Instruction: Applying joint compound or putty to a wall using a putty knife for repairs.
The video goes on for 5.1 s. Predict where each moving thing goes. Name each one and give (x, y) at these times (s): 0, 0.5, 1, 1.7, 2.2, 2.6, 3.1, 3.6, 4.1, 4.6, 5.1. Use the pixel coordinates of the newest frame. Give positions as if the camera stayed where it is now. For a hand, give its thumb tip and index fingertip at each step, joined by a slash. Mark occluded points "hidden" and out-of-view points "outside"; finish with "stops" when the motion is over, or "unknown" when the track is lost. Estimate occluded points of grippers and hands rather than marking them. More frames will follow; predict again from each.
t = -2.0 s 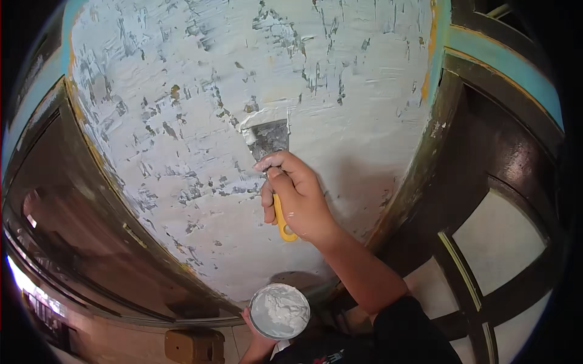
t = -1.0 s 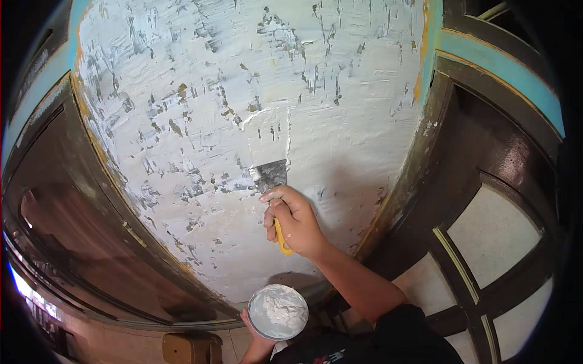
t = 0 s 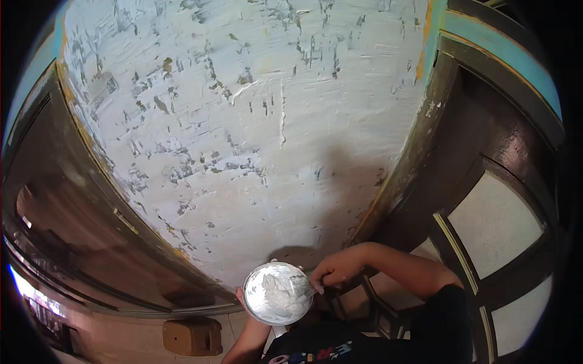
putty knife with yellow handle: (312, 286) (322, 261) (288, 154) (265, 166) (250, 133) (249, 138) (267, 172) (271, 195) (266, 160) (273, 167) (300, 277)
round tub of white putty: (278, 293) (264, 300) (276, 302) (275, 307) (275, 308) (274, 307) (273, 305) (266, 302) (269, 303) (268, 303) (270, 294)
left hand: (231, 288)/(275, 262) (220, 293)/(264, 269) (234, 295)/(277, 274) (234, 302)/(274, 282) (235, 302)/(274, 283) (235, 302)/(272, 283) (234, 300)/(272, 279) (227, 299)/(262, 278) (231, 298)/(267, 278) (229, 299)/(264, 279) (225, 290)/(258, 266)
right hand: (325, 286)/(319, 294) (342, 269)/(335, 275) (291, 175)/(276, 168) (268, 195)/(250, 173) (246, 165)/(229, 139) (246, 156)/(233, 136) (264, 196)/(252, 176) (266, 215)/(258, 197) (257, 183)/(248, 163) (266, 186)/(258, 170) (301, 287)/(303, 290)

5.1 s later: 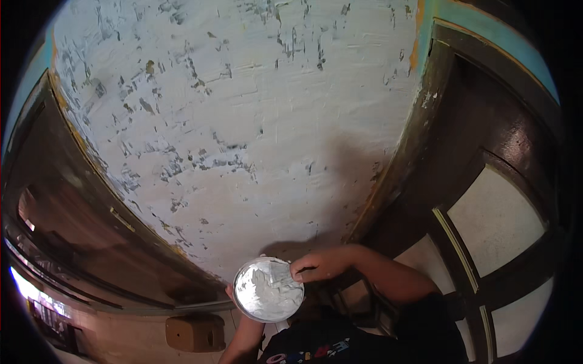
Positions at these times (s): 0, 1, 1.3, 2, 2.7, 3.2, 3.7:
putty knife with yellow handle: (296, 272) (271, 178) (276, 209) (278, 162) (265, 142) (246, 237) (313, 188)
round tub of white putty: (268, 289) (262, 293) (261, 300) (268, 296) (271, 297) (271, 298) (275, 299)
left hand: (223, 284)/(256, 261) (221, 291)/(260, 265) (222, 298)/(251, 274) (230, 292)/(262, 273) (233, 293)/(266, 276) (231, 294)/(262, 276) (242, 291)/(271, 275)
right hand: (297, 282)/(299, 285) (264, 206)/(264, 207) (264, 220)/(265, 226) (268, 176)/(266, 187) (255, 166)/(254, 173) (274, 256)/(253, 246) (321, 200)/(326, 186)

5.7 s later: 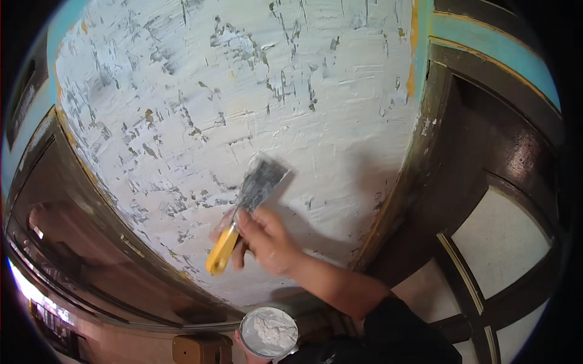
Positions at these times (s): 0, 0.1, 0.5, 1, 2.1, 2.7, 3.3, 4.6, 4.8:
putty knife with yellow handle: (244, 207) (241, 212) (244, 221) (286, 242) (292, 252) (283, 194) (297, 260) (293, 212) (296, 214)
round tub of white putty: hidden hidden hidden (276, 328) (276, 328) (282, 327) (270, 314) (276, 321) (277, 322)
right hand: (238, 212)/(222, 228) (242, 210)/(226, 224) (242, 224)/(228, 238) (276, 238)/(276, 256) (288, 242)/(290, 259) (285, 205)/(282, 227) (301, 263)/(307, 260) (299, 236)/(290, 215) (299, 232)/(291, 213)

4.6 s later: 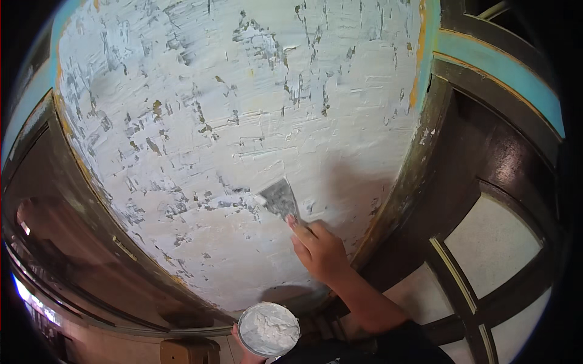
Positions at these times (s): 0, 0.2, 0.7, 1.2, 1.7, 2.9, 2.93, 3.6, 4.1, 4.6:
putty knife with yellow handle: (291, 217) (295, 219) (277, 238) (274, 203) (285, 167) (337, 251) (334, 245) (365, 183) (350, 245) (334, 265)
round tub of white putty: (270, 327) (270, 328) (269, 328) (270, 330) (277, 329) (280, 328) (281, 328) (276, 318) (272, 308) (279, 294)
right hand: (297, 242)/(289, 220) (298, 237)/(291, 217) (285, 258)/(276, 238) (279, 238)/(275, 212) (283, 212)/(289, 179) (337, 264)/(340, 247) (336, 263)/(338, 245) (358, 217)/(362, 197) (358, 261)/(355, 249) (348, 271)/(344, 261)

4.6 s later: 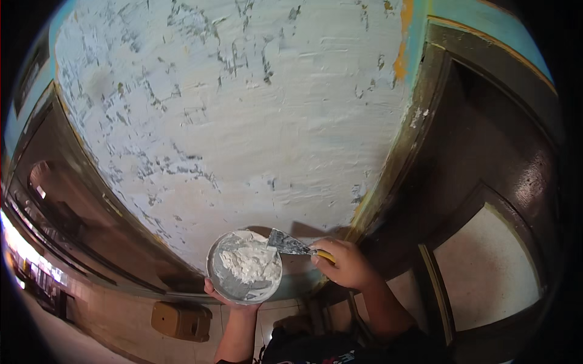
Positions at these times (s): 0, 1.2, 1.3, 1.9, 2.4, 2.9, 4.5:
putty knife with yellow handle: (302, 248) (294, 278) (295, 278) (236, 233) (207, 184) (207, 165) (198, 171)
round tub of white putty: (244, 267) (267, 292) (266, 292) (224, 270) (222, 293) hidden (233, 302)
left hand: (204, 277)/(227, 245) (228, 288)/(258, 271) (225, 289)/(254, 270) (184, 270)/(212, 246) (187, 287)/(214, 270) unknown
right hand: (316, 259)/(314, 247) (304, 282)/(297, 279) (304, 282)/(295, 279) (253, 256)/(245, 238) (207, 208)/(198, 188) (209, 200)/(197, 176) (200, 201)/(193, 184)

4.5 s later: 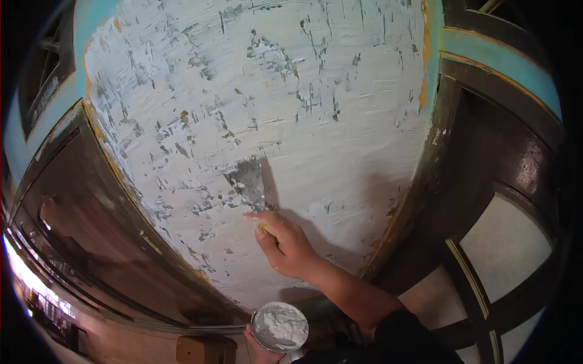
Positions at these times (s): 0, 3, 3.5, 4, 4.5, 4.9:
putty knife with yellow handle: (256, 204) (275, 212) (278, 219) (278, 224) (297, 248) (275, 199)
round tub of white putty: (280, 328) hidden hidden (279, 341) (285, 342) (287, 341)
right hand: (260, 232)/(251, 216) (276, 237)/(266, 225) (279, 242)/(269, 232) (279, 245)/(271, 238) (295, 265)/(288, 259) (280, 220)/(269, 214)

